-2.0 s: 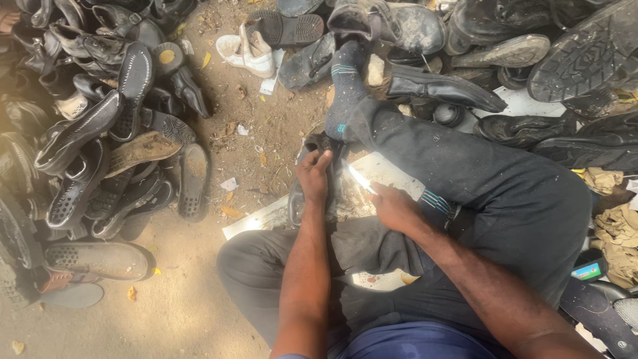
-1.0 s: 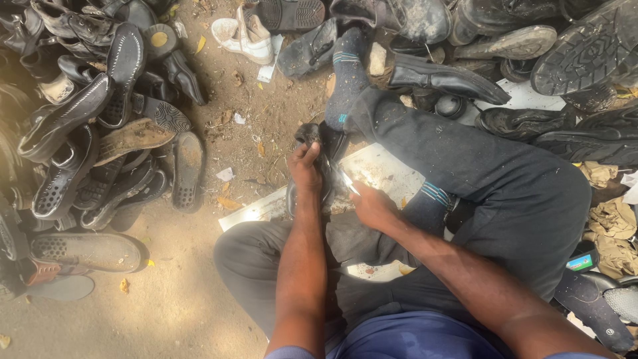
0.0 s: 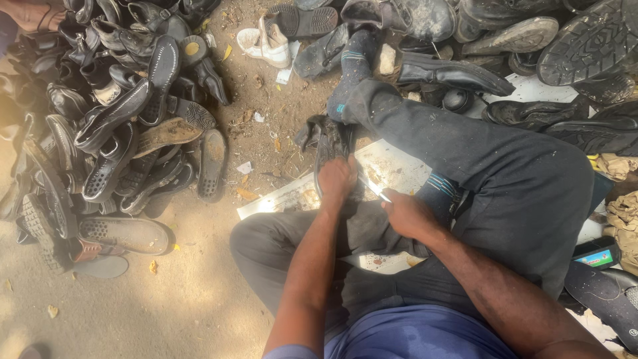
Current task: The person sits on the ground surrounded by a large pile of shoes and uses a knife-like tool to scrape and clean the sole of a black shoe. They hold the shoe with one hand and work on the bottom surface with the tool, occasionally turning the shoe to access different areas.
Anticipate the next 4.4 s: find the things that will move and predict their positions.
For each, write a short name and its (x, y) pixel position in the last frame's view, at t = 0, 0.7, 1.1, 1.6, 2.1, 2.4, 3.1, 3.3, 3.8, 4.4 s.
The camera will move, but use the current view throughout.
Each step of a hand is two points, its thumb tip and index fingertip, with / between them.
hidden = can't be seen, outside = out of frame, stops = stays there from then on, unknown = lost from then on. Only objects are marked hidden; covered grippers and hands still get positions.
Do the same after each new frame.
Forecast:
knife with a shiny blade: (377, 190) (365, 196) (368, 209) (367, 223) (353, 204) (350, 213) (328, 143) (341, 162) (350, 187) (325, 147)
black leather shoe upper: (327, 153) (322, 152) (323, 149) (325, 154) (320, 155) (310, 169) (303, 153) stops
left hand: (351, 156)/(344, 170) (339, 155)/(338, 165) (338, 156)/(340, 167) (330, 158)/(333, 164) (331, 160)/(336, 162) (291, 169)/(285, 171) (323, 143)/(317, 151) (320, 141)/(317, 150) (319, 144)/(315, 151) (315, 144)/(314, 150)
right hand: (383, 205)/(384, 200) (368, 204)/(369, 199) (373, 224)/(371, 219) (363, 243)/(365, 237) (345, 202)/(345, 208) (351, 231)/(350, 226) (335, 151)/(335, 139) (346, 173)/(346, 160) (355, 192)/(356, 187) (333, 158)/(333, 148)

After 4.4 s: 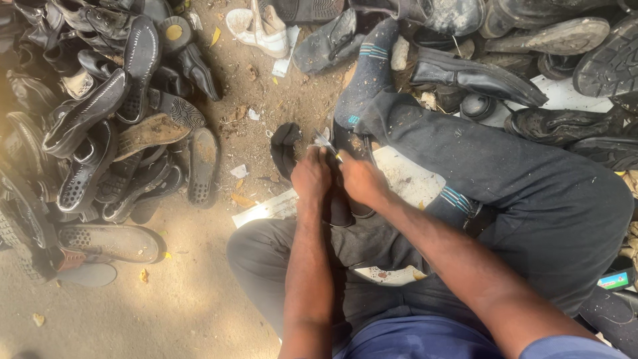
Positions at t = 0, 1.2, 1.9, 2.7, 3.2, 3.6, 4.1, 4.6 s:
knife with a shiny blade: (334, 153) (361, 192) (340, 160) (355, 188) (396, 218) (346, 197) (400, 192) (382, 197)
black leather shoe upper: (305, 161) (309, 159) (311, 161) (305, 193) (303, 222) (306, 226) (297, 241) (309, 184)
left hand: (322, 148)/(321, 154) (322, 149)/(321, 152) (322, 151)/(322, 158) (317, 169)/(315, 171) (319, 209)/(317, 207) (333, 218)/(331, 217) (255, 243)/(263, 236) (364, 168)/(322, 139)
right hand: (343, 166)/(342, 153) (371, 209)/(370, 195) (347, 175)/(348, 165) (373, 201)/(376, 197) (416, 227)/(404, 212) (358, 203)/(357, 199) (411, 203)/(408, 192) (396, 207)/(390, 197)

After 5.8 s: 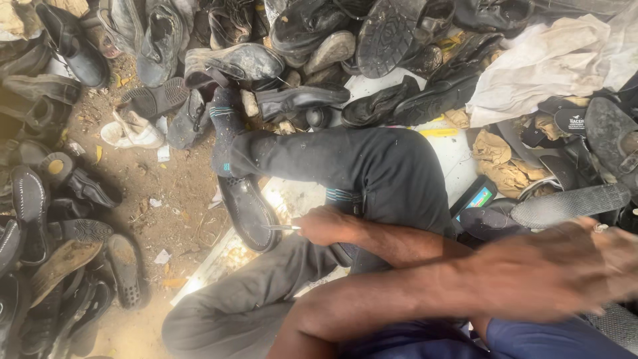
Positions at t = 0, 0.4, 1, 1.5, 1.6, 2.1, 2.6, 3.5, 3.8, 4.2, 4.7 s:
knife with a shiny blade: (289, 227) (284, 195) (297, 200) (273, 212) (273, 214) (268, 219) (273, 215) (279, 217) (271, 216) (278, 214) (261, 222)
black shoe sole: (248, 209) (251, 207) (229, 242) hidden hidden hidden hidden hidden hidden hidden hidden
dusty black lace-up shoe: (189, 120) (189, 120) (189, 120) (189, 120) (189, 120) (183, 129) (210, 211) (218, 213) stops
left hand: (589, 286)/(635, 264) (248, 219)/(225, 224) (213, 262)/(216, 265) (69, 224)/(66, 222) (169, 171)/(155, 167) (198, 116)/(194, 109) (210, 209)/(184, 219) (222, 204)/(201, 209) (221, 206)/(204, 210) (221, 207)/(203, 209) (219, 205)/(198, 206)
right hand: (303, 233)/(300, 227) (297, 205)/(294, 195) (301, 209)/(298, 192) (283, 219)/(279, 205) (283, 221)/(279, 208) (279, 224)/(277, 212) (283, 222)/(279, 213) (292, 217)/(290, 212) (288, 216)/(286, 210) (291, 213)/(289, 207) (264, 222)/(269, 223)

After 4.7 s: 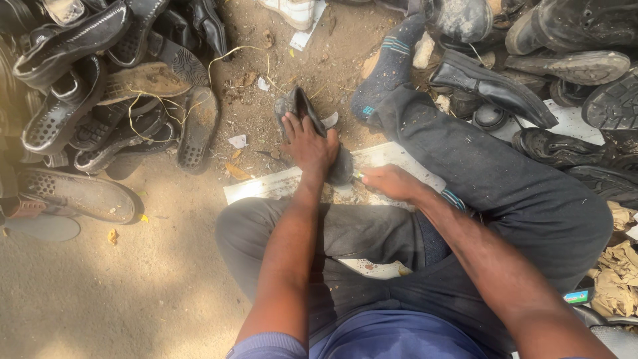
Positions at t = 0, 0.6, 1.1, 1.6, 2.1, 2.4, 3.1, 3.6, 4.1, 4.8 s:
knife with a shiny blade: (359, 175) (358, 213) (397, 200) (391, 187) (361, 161) (356, 186) (359, 164) (361, 156) (360, 139) (356, 154)
dusty black lace-up shoe: (312, 137) (324, 133) (324, 132) (311, 128) (297, 139) (300, 143) (297, 139) (296, 136) (300, 137) (305, 138)
red insole: hidden hidden hidden hidden hidden (347, 156) (346, 124) (350, 122) stops
left hand: (330, 131)/(306, 117) (337, 131)/(323, 117) (360, 149)/(336, 146) (347, 149)/(342, 148) (340, 134)/(336, 146) (334, 137)/(338, 148) (324, 118)/(332, 126) (337, 136)/(338, 98) (335, 100)/(333, 102) (318, 101)/(323, 108)
right hand: (366, 178)/(364, 179) (365, 224)/(363, 221) (410, 213)/(408, 203) (403, 204)/(400, 202) (368, 172)/(369, 170) (358, 197)/(359, 191) (364, 179)/(364, 170) (370, 173)/(371, 169) (368, 153)/(365, 150) (360, 175)/(364, 163)

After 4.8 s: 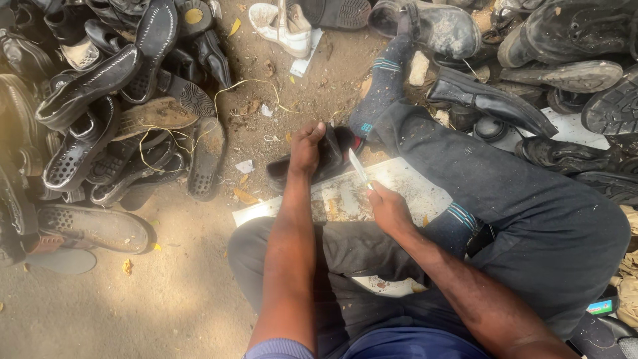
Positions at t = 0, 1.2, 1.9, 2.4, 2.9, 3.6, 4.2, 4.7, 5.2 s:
knife with a shiny blade: (361, 173) (357, 208) (372, 194) (371, 182) (355, 169) (363, 216) (371, 200) (360, 192) (361, 222)
dusty black lace-up shoe: (311, 160) (305, 168) (327, 150) (334, 151) (330, 153) (335, 161) stops
left hand: (322, 125)/(327, 131) (332, 153)/(316, 144) (338, 161)/(313, 149) (344, 153)/(324, 141) (338, 157)/(318, 148) (332, 156)/(308, 143) (351, 183)/(336, 183) (344, 187)/(338, 186) (345, 183)/(334, 186)
right hand: (366, 192)/(369, 180) (366, 222)/(358, 221) (375, 210)/(372, 217) (375, 201)/(368, 200) (358, 179)/(359, 179) (367, 229)/(371, 213) (373, 206)/(373, 202) (366, 200)/(367, 199) (364, 229)/(364, 223)

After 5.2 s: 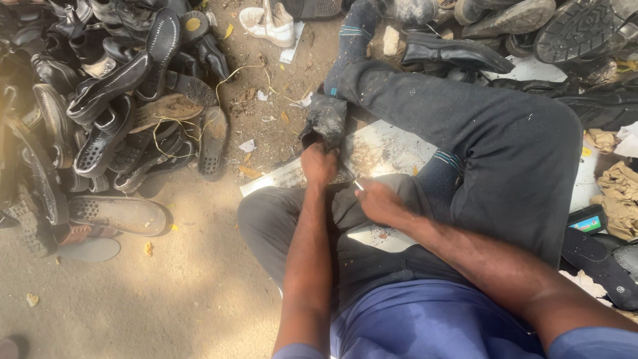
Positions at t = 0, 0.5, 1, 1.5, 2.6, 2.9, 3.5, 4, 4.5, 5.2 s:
knife with a shiny blade: (356, 182) (371, 185) (363, 172) (365, 177) (366, 165) (366, 162) (346, 135) (333, 123) (345, 139) (354, 151)
dusty black lace-up shoe: (325, 128) (344, 134) (353, 135) (335, 138) (333, 129) (333, 129) (312, 137) (316, 127) (320, 141) (322, 155)
red insole: hidden hidden (370, 135) (345, 138) (400, 135) hidden hidden hidden hidden hidden
left hand: (338, 149)/(329, 153) (360, 143)/(360, 149) (360, 137)/(362, 137) (323, 153)/(311, 157) (394, 143)/(393, 154) (579, 214)/(583, 168) (300, 125)/(291, 132) (306, 114)/(296, 118) (301, 134)/(296, 141) (313, 162)/(309, 169)
right hand: (359, 188)/(360, 184) (371, 192)/(373, 189) (361, 183)/(360, 177) (368, 192)/(368, 188) (371, 175)/(375, 176) (370, 178)/(372, 176) (358, 153)/(357, 145) (336, 129)/(337, 126) (352, 142)/(349, 138) (359, 159)/(357, 148)

